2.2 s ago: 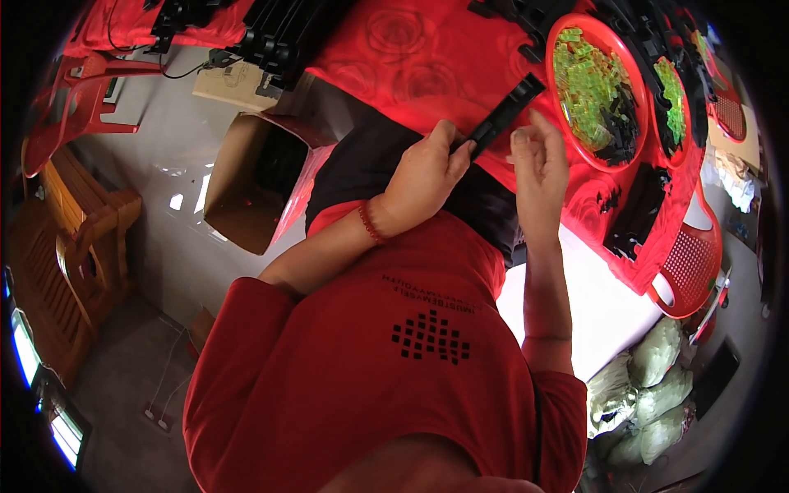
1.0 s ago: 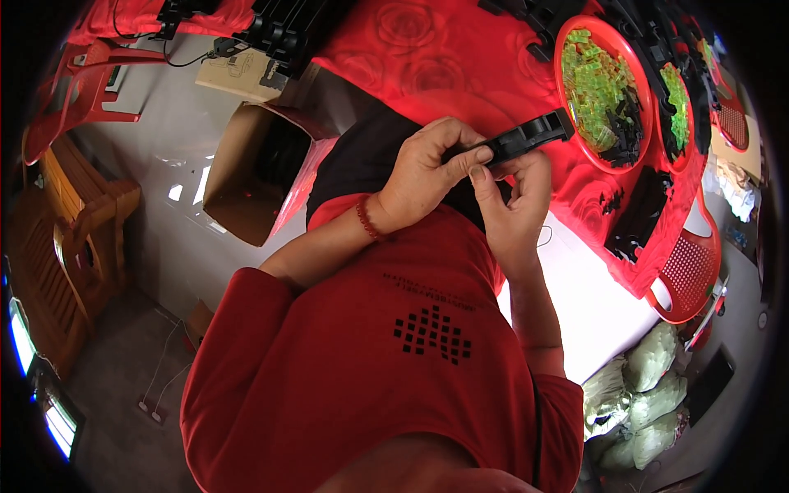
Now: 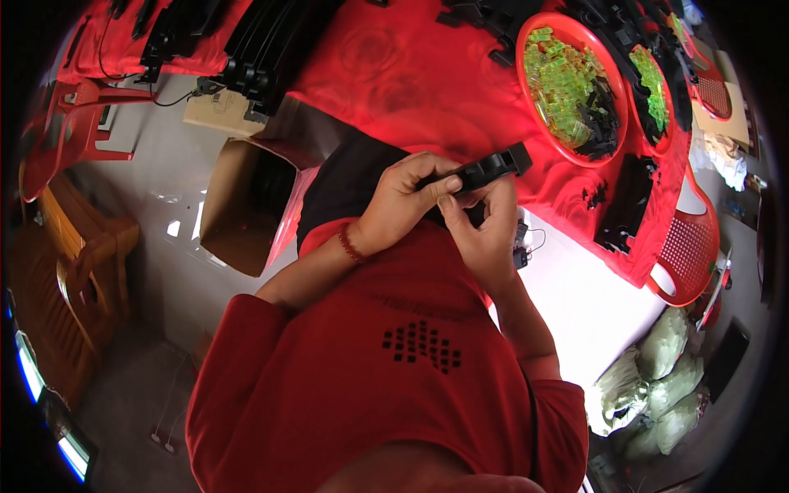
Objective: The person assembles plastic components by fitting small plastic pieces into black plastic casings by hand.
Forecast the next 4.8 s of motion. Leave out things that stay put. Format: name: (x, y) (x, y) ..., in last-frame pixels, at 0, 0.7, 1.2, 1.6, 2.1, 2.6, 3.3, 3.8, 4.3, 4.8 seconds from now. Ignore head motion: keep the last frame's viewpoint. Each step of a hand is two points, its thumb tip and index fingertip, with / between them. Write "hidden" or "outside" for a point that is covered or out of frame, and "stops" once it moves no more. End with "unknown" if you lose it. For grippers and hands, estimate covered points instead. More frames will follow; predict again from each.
long black plastic casing: (469, 176) (470, 186) (471, 179) (479, 171) (477, 155) (440, 130) (484, 160) (477, 170) (477, 169) (490, 171)
left hand: (457, 183)/(461, 175) (456, 193)/(457, 188) (462, 189)/(458, 195) (456, 216)/(475, 173) (404, 136)/(438, 112) (425, 121)/(446, 110) (467, 176)/(475, 150) (457, 182)/(466, 159) (459, 179)/(462, 162) (473, 183)/(477, 166)
right hand: (445, 198)/(470, 186) (458, 201)/(488, 184) (461, 193)/(489, 182) (514, 157)/(514, 148) (553, 159)/(544, 145) (474, 192)/(495, 166) (542, 148)/(528, 119) (540, 159)/(525, 134) (530, 162)/(529, 136) (541, 158)/(537, 137)

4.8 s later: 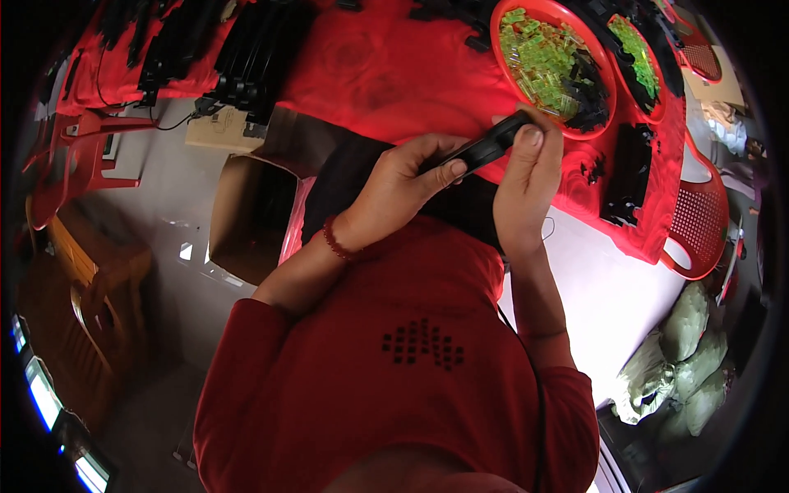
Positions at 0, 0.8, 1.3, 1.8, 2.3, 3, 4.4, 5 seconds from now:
long black plastic casing: (477, 152) (459, 160) (477, 117) (419, 111) (417, 109) (416, 111) (415, 106) (403, 85)
small yellow-green plastic vial: hidden hidden hidden hidden hidden (445, 88) (464, 81) (464, 81)
left hand: (461, 166)/(465, 150) (446, 169)/(439, 155) (468, 146)/(467, 116) (412, 135)/(415, 96) (412, 131)/(413, 87) (405, 142)/(403, 112) (375, 110)/(396, 69) (397, 88)/(406, 88)
right hand: (524, 129)/(519, 112) (492, 156)/(505, 128) (528, 81)/(521, 86) (560, 43)/(569, 46) (559, 39)/(551, 43) (457, 108)/(453, 93) (474, 134)/(476, 121) (434, 152)/(436, 136)

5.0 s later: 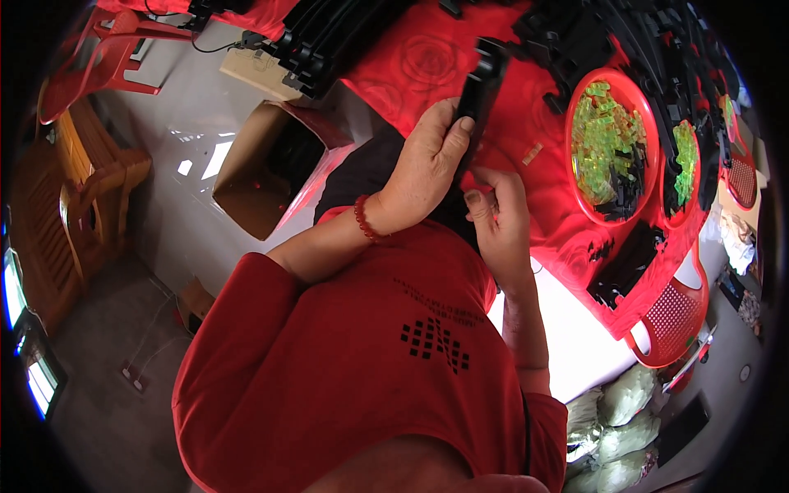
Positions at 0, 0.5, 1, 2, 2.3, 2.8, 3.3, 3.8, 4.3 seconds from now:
long black plastic casing: (472, 117) (509, 163) (511, 179) (496, 178) (490, 194) (478, 184) (477, 183) (484, 177) (484, 185)
left hand: (467, 122)/(474, 122) (496, 171)/(503, 157) (494, 184)/(495, 177) (484, 182)/(477, 159) (477, 193)/(467, 165) (469, 154)/(482, 178) (464, 166)/(480, 172) (465, 182)/(469, 173) (466, 188)/(467, 179)
right hand: (473, 190)/(480, 174) (551, 160)/(562, 140) (541, 183)/(557, 166) (528, 181)/(540, 164) (515, 199)/(529, 184) (532, 171)/(527, 169) (535, 164)/(526, 163) (529, 174)/(532, 163) (514, 191)/(529, 175)

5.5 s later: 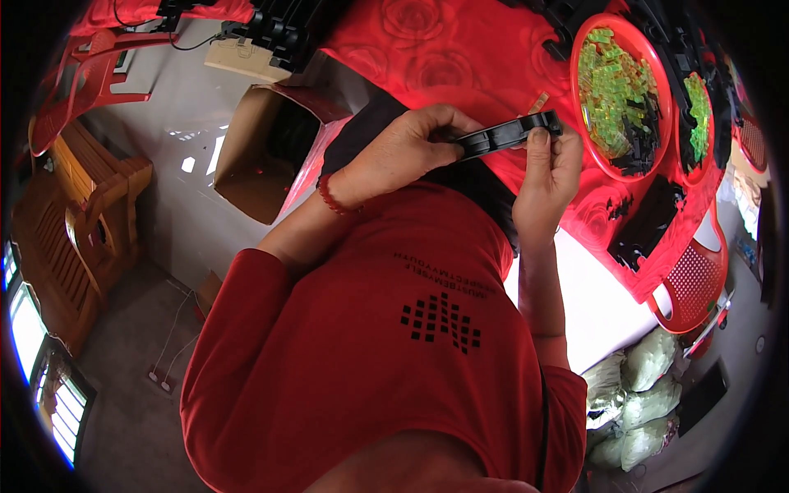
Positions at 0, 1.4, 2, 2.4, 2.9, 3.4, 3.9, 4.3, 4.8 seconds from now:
long black plastic casing: (489, 139) (495, 138) (469, 137) (495, 124) (499, 138) (500, 145) (497, 143) (496, 141) (493, 124)
left hand: (460, 155)/(480, 134) (476, 154)/(478, 131) (442, 139)/(454, 124) (475, 133)/(478, 126) (484, 142)/(482, 128) (484, 147)/(469, 137) (478, 147)/(468, 138) (472, 145)/(464, 132) (476, 132)/(474, 126)
right hand: (542, 132)/(540, 121) (542, 131)/(546, 117) (536, 166)/(539, 157) (543, 126)/(545, 116) (533, 150)/(541, 124) (534, 161)/(546, 138) (537, 155)/(545, 136) (534, 153)/(541, 136) (516, 128)/(528, 108)

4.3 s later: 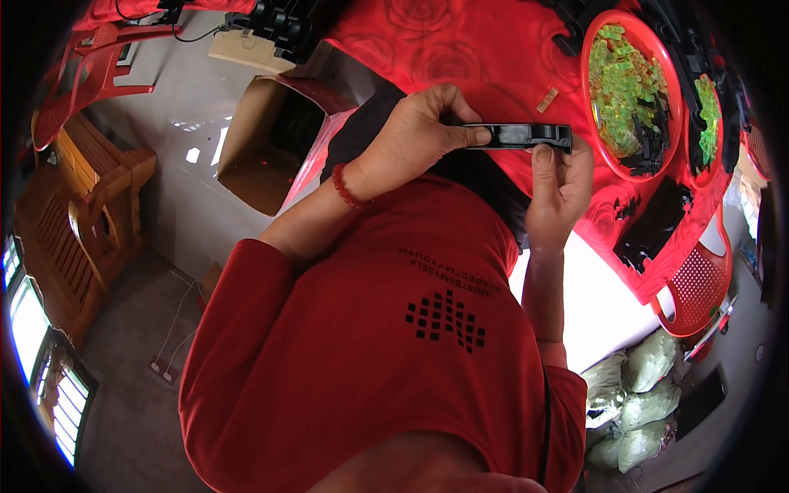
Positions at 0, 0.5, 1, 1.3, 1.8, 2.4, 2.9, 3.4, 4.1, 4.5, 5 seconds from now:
long black plastic casing: (503, 136) (500, 119) (492, 107) (483, 99) (507, 103) (499, 129) (516, 111) (508, 94) (507, 92) (493, 97) (507, 93)
small yellow-green plastic vial: (546, 100) (546, 100) (546, 100) (546, 100) (546, 100) (546, 100) (544, 108) (543, 114) (557, 100) (519, 98) (573, 129)
left hand: (478, 139)/(471, 126) (483, 126)/(481, 120) (478, 119)/(473, 115) (468, 103)/(461, 87) (495, 110)/(497, 105) (486, 136)/(484, 126) (501, 117)/(486, 111) (493, 100)/(483, 84) (493, 94)/(497, 81) (485, 93)/(482, 80) (489, 97)/(485, 83)
right hand: (543, 150)/(550, 132) (525, 124)/(537, 103) (561, 109)/(558, 100) (537, 102)/(561, 93) (552, 105)/(565, 90) (511, 127)/(548, 92) (535, 115)/(562, 88) (552, 117)/(565, 109) (560, 108)/(567, 89) (520, 105)/(526, 94) (578, 128)/(585, 117)

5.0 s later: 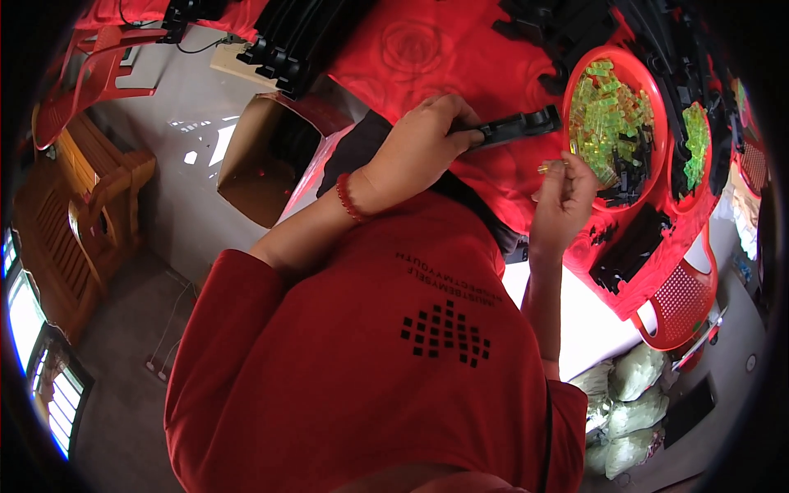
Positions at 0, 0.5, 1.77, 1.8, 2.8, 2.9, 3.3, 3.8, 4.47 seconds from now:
long black plastic casing: (491, 133) (486, 118) (433, 203) (430, 207) (442, 202) (444, 203) (450, 201) (451, 218) (449, 207)
small yellow-green plastic vial: (551, 166) (537, 150) (521, 135) stops
left hand: (473, 136)/(471, 123) (480, 121)/(482, 109) (417, 234)/(446, 184) (413, 238)/(444, 187) (428, 213)/(435, 193) (428, 212)/(435, 193) (429, 214)/(433, 206) (433, 226)/(436, 218) (441, 211)/(437, 211)
right hand: (556, 166)/(565, 154) (545, 152)/(547, 142) (449, 195)/(452, 190) (445, 198)/(448, 195) (446, 211)/(449, 208) (459, 211)/(467, 208) (438, 221)/(459, 202) (429, 232)/(458, 229) (435, 217)/(456, 214)

